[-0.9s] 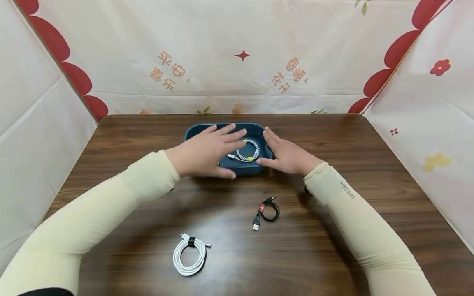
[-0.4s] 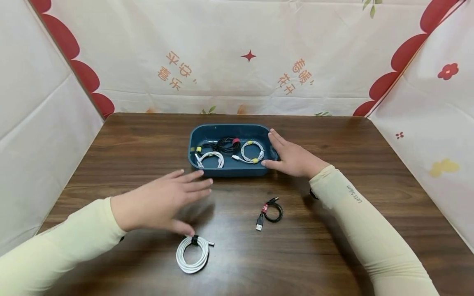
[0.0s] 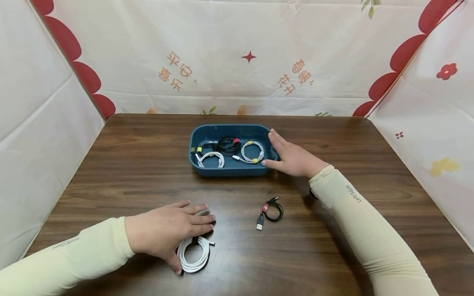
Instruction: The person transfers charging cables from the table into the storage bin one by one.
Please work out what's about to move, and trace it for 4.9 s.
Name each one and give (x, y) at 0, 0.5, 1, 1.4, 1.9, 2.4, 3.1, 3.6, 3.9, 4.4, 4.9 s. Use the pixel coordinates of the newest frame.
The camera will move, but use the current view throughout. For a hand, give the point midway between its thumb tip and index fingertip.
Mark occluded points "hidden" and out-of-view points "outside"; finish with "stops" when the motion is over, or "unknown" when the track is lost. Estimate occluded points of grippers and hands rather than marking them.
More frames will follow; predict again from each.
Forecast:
coiled white cable with black tie: (193, 254) (194, 254) (194, 254) (200, 241) (216, 204) (246, 152) (249, 150) (240, 157) stops
left hand: (205, 251) (207, 256) (206, 255) (212, 240) (228, 205) (254, 157) (255, 154) (248, 158) (261, 157) (274, 212) (284, 213)

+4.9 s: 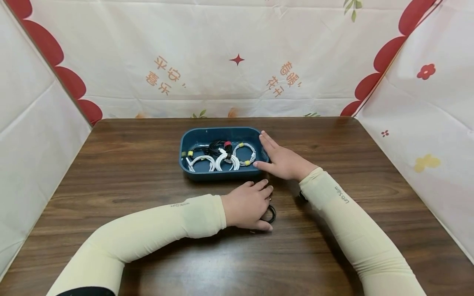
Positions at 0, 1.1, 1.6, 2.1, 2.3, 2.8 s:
short black USB cable with red tie: (269, 214) (261, 219) (252, 189) (245, 147) (244, 151) (251, 157)
left hand: (277, 214) (269, 222) (260, 190) (255, 145) (252, 150) (258, 160)

